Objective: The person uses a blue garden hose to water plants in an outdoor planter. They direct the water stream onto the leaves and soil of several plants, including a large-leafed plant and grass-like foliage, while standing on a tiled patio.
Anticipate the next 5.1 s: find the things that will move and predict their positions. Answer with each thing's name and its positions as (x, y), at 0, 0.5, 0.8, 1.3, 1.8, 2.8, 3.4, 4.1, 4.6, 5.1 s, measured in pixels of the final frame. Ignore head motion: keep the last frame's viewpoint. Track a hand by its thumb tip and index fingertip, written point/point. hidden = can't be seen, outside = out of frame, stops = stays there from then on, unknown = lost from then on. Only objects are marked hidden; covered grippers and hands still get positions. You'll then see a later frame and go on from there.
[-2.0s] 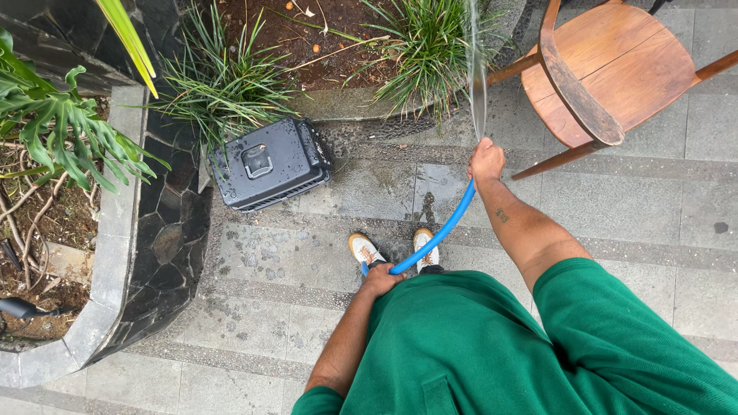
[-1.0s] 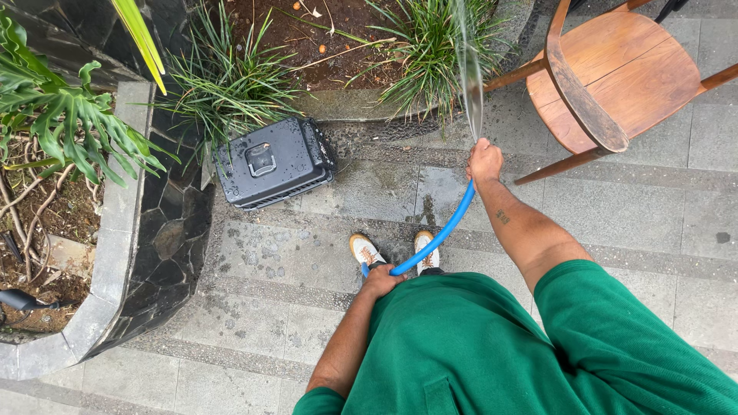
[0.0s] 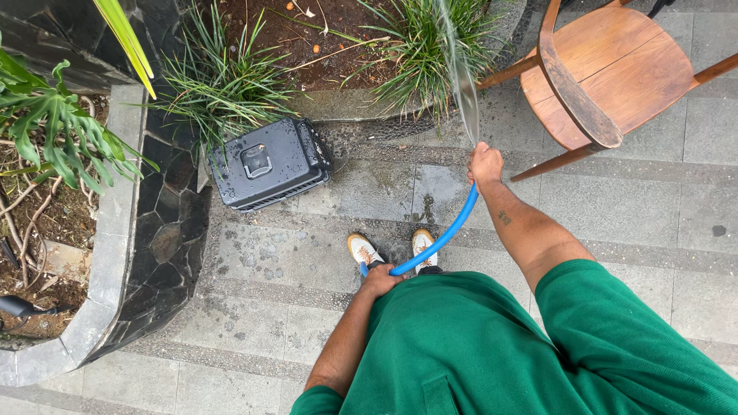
blue garden hose: (446, 236) (446, 238) (445, 239) (444, 238) (413, 240) (271, 258) (249, 250) (230, 247) stops
left hand: (407, 277)/(397, 275) (406, 278)/(397, 275) (406, 278)/(398, 275) (405, 280)/(397, 278) (373, 281)/(369, 278) (254, 302)/(254, 308) (231, 293)/(232, 297) (211, 297)/(216, 299) stops
right hand: (482, 145)/(472, 160) (481, 148)/(472, 163) (482, 148)/(474, 164) (478, 147)/(471, 164) (454, 153)/(445, 168) (308, 171)/(300, 185) (291, 167)/(281, 180) (269, 169)/(259, 180) (262, 164)/(253, 175) (254, 162)/(245, 174)

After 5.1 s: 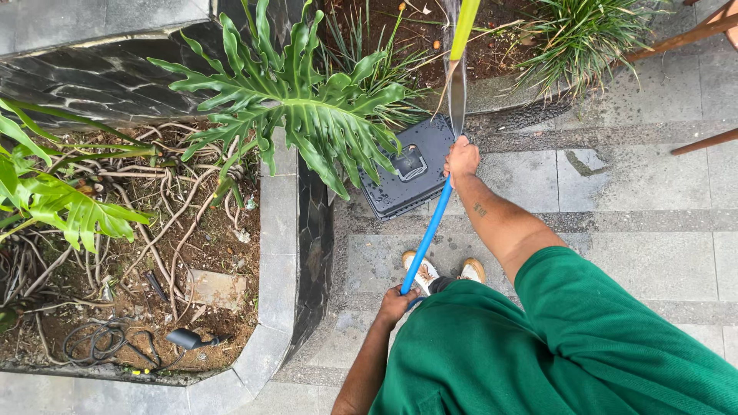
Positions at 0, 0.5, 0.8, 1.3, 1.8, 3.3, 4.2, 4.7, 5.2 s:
blue garden hose: (430, 232) (435, 233) (438, 235) (467, 241) (518, 257) (601, 222) (608, 228) stops
left hand: (419, 290)/(415, 293) (421, 293)/(417, 295) (424, 292)/(420, 294) (443, 298)/(433, 298) (480, 298)/(471, 293) (569, 275)/(552, 273) stops
right hand: (462, 139)/(452, 153) (471, 142)/(459, 156) (473, 145)/(462, 158) (501, 149)/(491, 167) (553, 161)/(546, 178) (634, 122)/(628, 136) (613, 131)/(614, 147) (601, 124)/(599, 143) (593, 131)/(596, 149)

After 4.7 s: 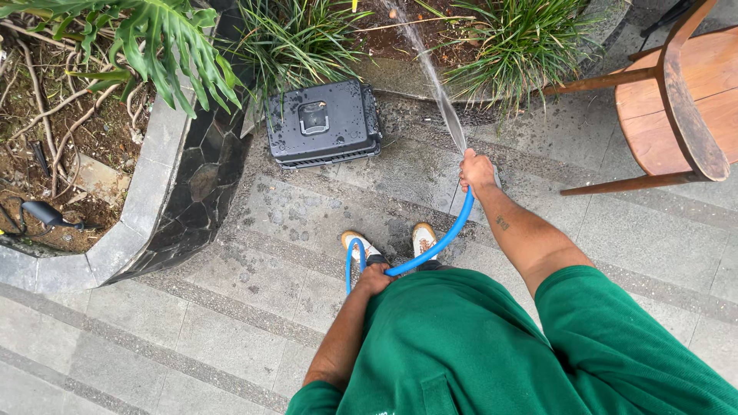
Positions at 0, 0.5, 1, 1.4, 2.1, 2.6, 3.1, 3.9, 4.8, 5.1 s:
right hand: (469, 151)/(463, 168) (461, 155)/(459, 174) (449, 150)/(449, 170) (444, 153)/(446, 172) (442, 152)/(442, 169) (445, 148)/(442, 166) (444, 151)/(445, 172) (442, 155)/(447, 177) (444, 152)/(447, 176) (454, 154)/(455, 172)

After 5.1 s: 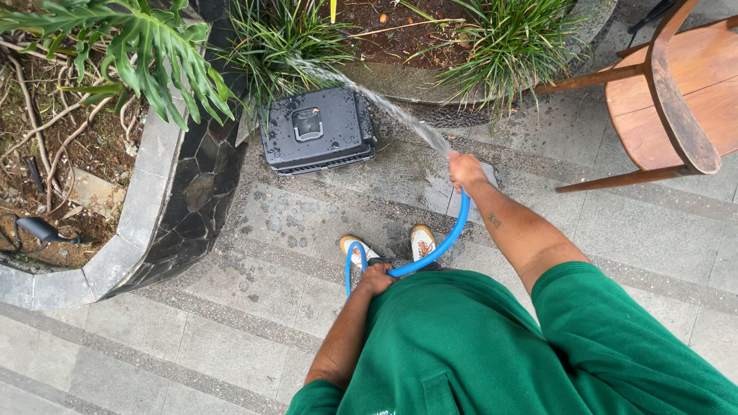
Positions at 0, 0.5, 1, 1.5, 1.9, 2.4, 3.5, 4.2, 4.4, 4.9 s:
right hand: (451, 154)/(453, 172) (493, 171)/(485, 187) (496, 176)/(488, 190) (504, 174)/(493, 188) (513, 172)/(498, 188) (519, 173)/(502, 188) (525, 170)/(503, 185) (523, 171)/(503, 186) stops

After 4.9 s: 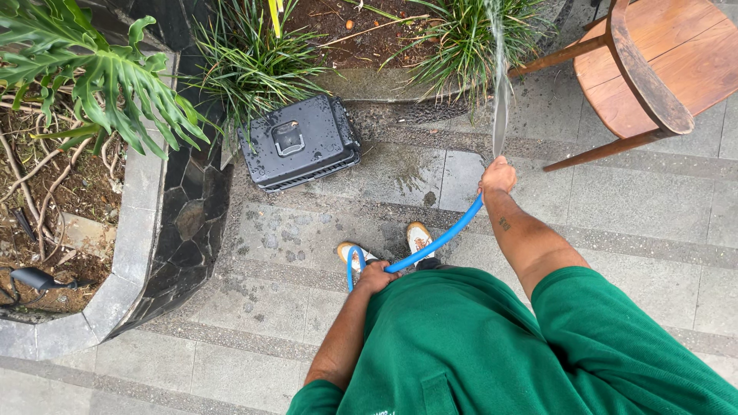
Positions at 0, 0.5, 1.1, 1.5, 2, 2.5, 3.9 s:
right hand: (502, 158)/(487, 174) (505, 154)/(487, 174) (497, 150)/(482, 171) (497, 148)/(482, 168) (491, 146)/(479, 167) (480, 145)/(470, 168) (470, 136)/(460, 155)

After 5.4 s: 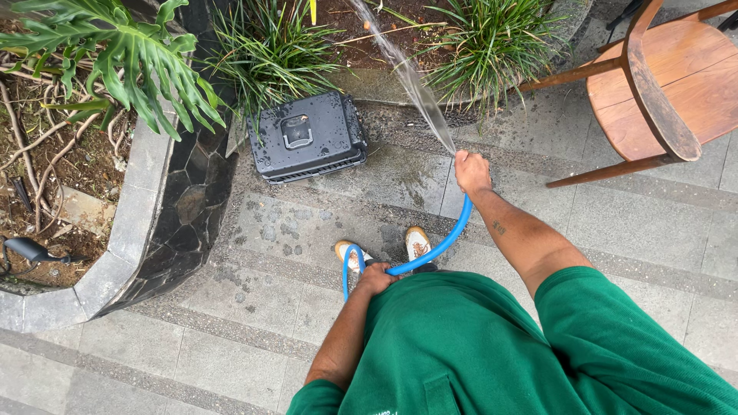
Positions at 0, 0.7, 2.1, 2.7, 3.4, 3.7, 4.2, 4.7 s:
blue garden hose: (443, 246) (440, 241) (366, 239) (274, 250) (233, 188) (217, 158) (205, 133) (185, 119)
left hand: (400, 279)/(393, 272) (401, 278)/(392, 273) (363, 292)/(359, 294) (297, 299)/(298, 301) (270, 241)/(274, 246) (254, 202)/(260, 207) (238, 170)/(243, 178) (217, 149)/(220, 157)
right hand: (462, 150)/(460, 176) (467, 146)/(463, 157) (341, 134)/(342, 157) (225, 146)/(228, 164) (168, 84)/(171, 103) (150, 54)/(156, 75) (143, 42)/(148, 61) (137, 28)/(137, 45)

